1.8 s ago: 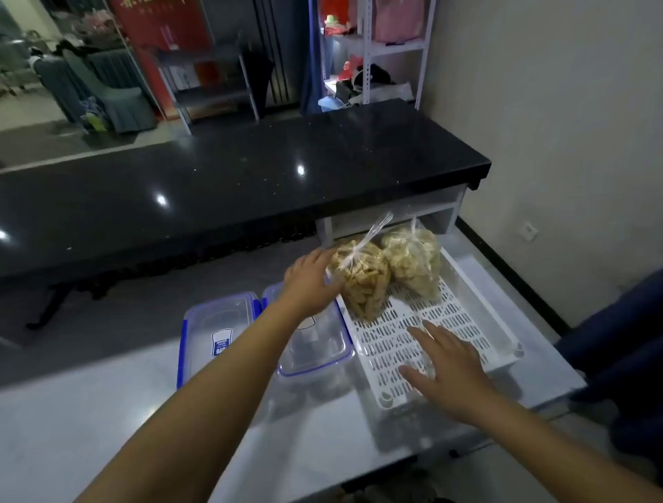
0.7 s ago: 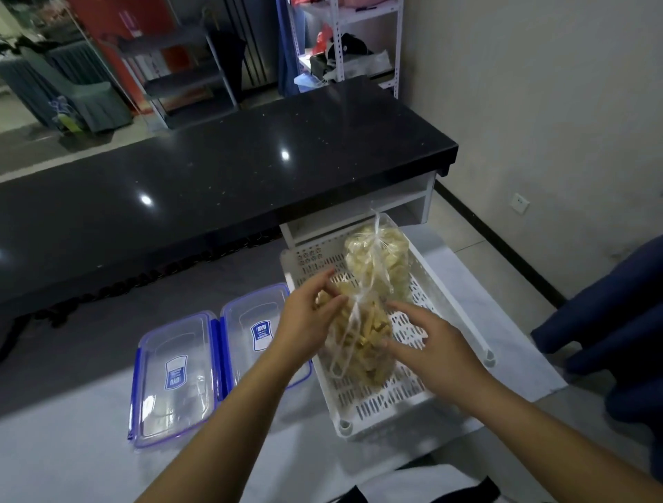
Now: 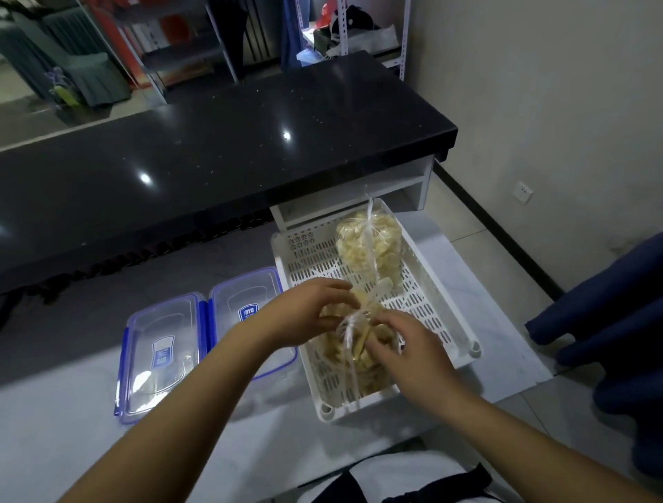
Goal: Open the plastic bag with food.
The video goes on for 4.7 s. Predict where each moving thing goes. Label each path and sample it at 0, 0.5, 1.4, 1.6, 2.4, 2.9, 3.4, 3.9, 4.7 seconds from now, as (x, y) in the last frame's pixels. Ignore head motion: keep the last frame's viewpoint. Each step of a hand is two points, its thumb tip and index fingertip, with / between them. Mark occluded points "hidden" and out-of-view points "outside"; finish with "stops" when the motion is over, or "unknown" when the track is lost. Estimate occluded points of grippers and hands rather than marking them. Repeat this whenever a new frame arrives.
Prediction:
clear bag of yellow food strips: (357, 347) (367, 337) (383, 350) (381, 340) (379, 343) (373, 344) (372, 337) (386, 346) (389, 334)
left hand: (342, 319)/(361, 305) (340, 312)/(342, 312) (370, 325)/(373, 313) (342, 317)/(349, 315) (317, 317)/(328, 304) (280, 320)/(284, 304) (269, 266)/(300, 223) (275, 313)/(313, 257) (319, 246)/(316, 221)
right hand: (364, 334)/(361, 321) (399, 302)/(393, 292) (393, 329)/(384, 323) (403, 316)/(401, 313) (423, 344)/(438, 353) (477, 317)/(477, 334) (502, 221)/(447, 233) (531, 199)/(459, 238) (465, 197)/(448, 190)

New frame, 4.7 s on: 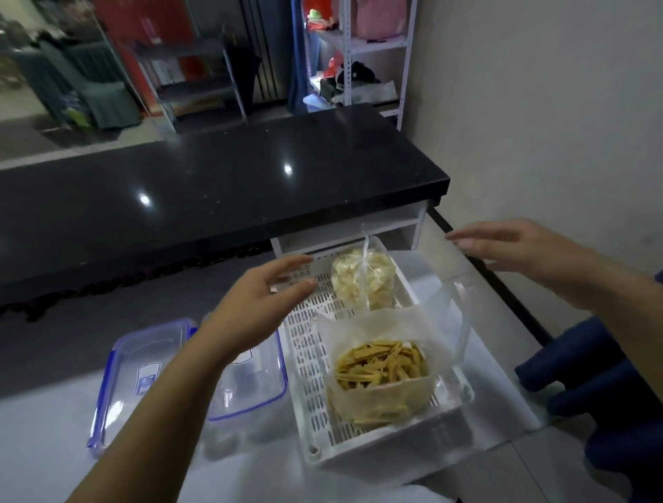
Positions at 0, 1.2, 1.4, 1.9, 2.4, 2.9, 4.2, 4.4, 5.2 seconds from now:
clear bag of pale food chunks: (364, 277) (360, 296) (349, 302) (345, 309) (349, 295) (343, 308) (351, 278) (347, 282) (341, 292)
left hand: (318, 280)/(316, 256) (345, 274)/(344, 274) (326, 288)/(322, 290) (339, 288)/(338, 275) (336, 267)/(341, 257) (337, 286)/(335, 283) (268, 194)/(277, 166) (295, 204)/(295, 193) (281, 288)/(263, 249)
right hand: (457, 244)/(441, 235) (367, 268)/(362, 267) (365, 264)/(363, 262) (346, 288)/(341, 285) (356, 256)/(358, 253) (355, 290)/(355, 281) (430, 137)/(393, 141) (411, 156)/(379, 171) (360, 232)/(358, 195)

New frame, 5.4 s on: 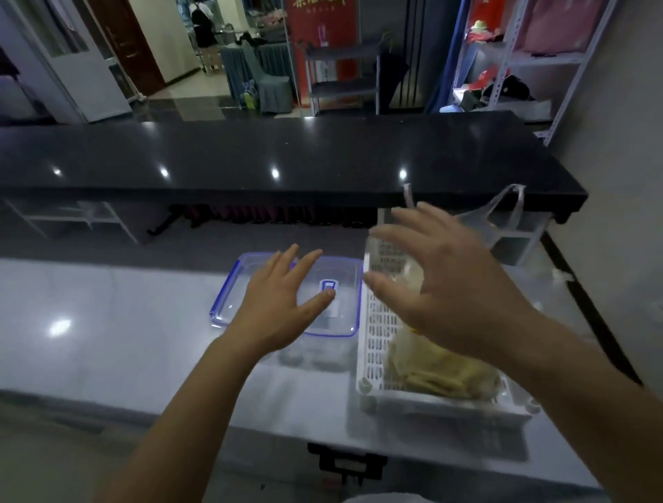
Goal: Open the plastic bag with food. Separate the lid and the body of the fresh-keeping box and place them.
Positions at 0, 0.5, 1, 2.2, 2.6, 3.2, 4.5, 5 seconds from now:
clear box body with blue latches: (236, 296) (236, 296) (236, 296) (111, 322) (112, 330) (125, 329) stops
clear lid with blue rim: (240, 285) (240, 285) (240, 285) (112, 309) (111, 318) (123, 319) outside (5, 308)
left hand: (335, 285)/(321, 241) (185, 446)/(174, 381) (201, 329)/(198, 298) (74, 317)/(89, 297) (71, 325)/(89, 304) (71, 325)/(80, 300) outside outside
right hand: (369, 267)/(374, 220) (228, 459)/(247, 406) (233, 356)/(256, 310) (139, 316)/(149, 309) (141, 326)/(147, 318) (144, 321)/(168, 307) outside/(0, 295) outside/(2, 306)

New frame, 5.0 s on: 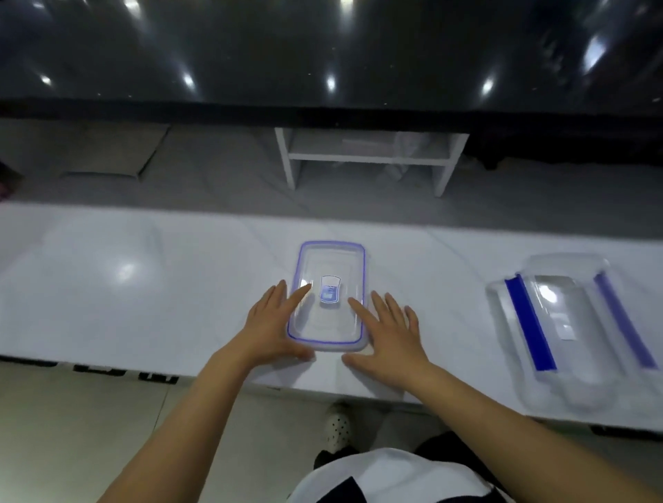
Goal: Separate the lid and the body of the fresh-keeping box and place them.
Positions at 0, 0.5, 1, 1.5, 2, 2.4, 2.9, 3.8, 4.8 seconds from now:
clear lid with blue rim: outside outside outside outside outside outside outside outside (428, 363)
left hand: (317, 355)/(304, 282) (591, 376)/(573, 295) outside outside outside outside outside outside (447, 460)/(394, 378)
right hand: (341, 353)/(353, 294) outside outside outside outside outside outside outside (481, 455)/(467, 369)

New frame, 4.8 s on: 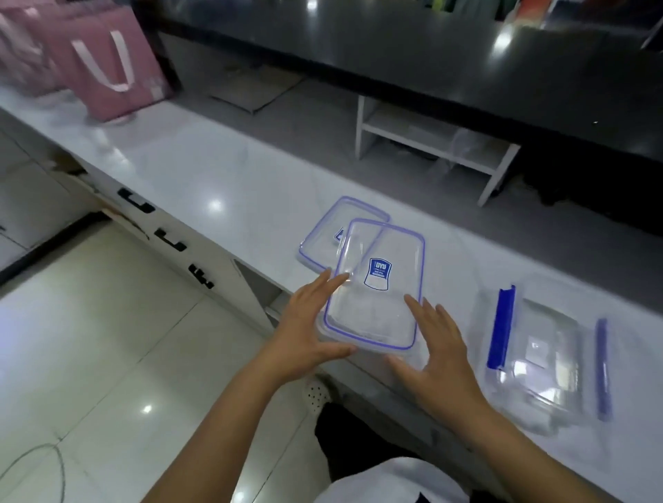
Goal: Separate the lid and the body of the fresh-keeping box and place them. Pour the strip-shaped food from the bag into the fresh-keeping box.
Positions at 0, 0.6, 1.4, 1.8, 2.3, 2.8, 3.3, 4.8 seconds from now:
clear lid with blue rim: (378, 277) (343, 228) (368, 247) stops
left hand: (359, 351)/(348, 272) (311, 266)/(323, 221) (336, 278)/(354, 234) (482, 429)/(518, 362) outside outside unknown
right hand: (385, 355)/(408, 298) (330, 273)/(360, 242) (362, 289)/(407, 265) (516, 459)/(592, 454) outside unknown

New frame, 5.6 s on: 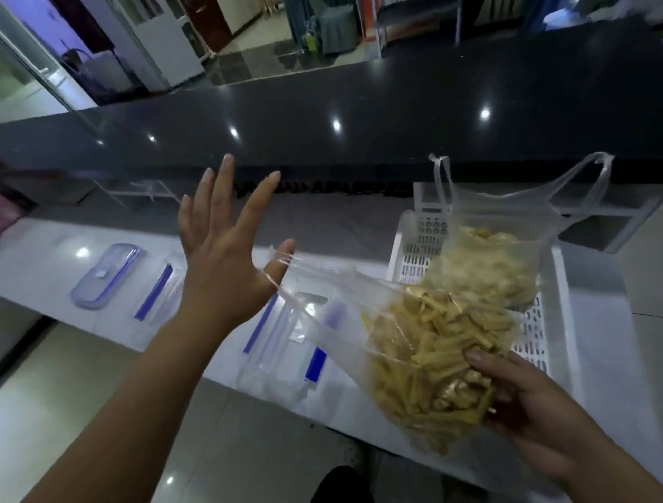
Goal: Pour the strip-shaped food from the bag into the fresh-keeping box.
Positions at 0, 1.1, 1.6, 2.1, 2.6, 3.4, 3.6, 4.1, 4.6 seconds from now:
clear bag of yellow food strips: (435, 363) (410, 350) (409, 337) (398, 333) (397, 333) (395, 327) (403, 325) stops
left hand: (289, 242)/(270, 175) (260, 276)/(263, 239) (255, 275)/(260, 243) (250, 275)/(258, 250) (253, 279)/(260, 252) (256, 282)/(243, 236) (267, 281)/(246, 237) (266, 281)/(252, 244) (262, 286)/(253, 248)
right hand: (469, 362)/(452, 341) (382, 328)/(383, 314) (379, 317)/(381, 296) (367, 305)/(365, 287) (377, 303)/(369, 286) (366, 306)/(360, 287) (380, 304)/(378, 285) (382, 304)/(374, 290) (377, 303)/(374, 284)

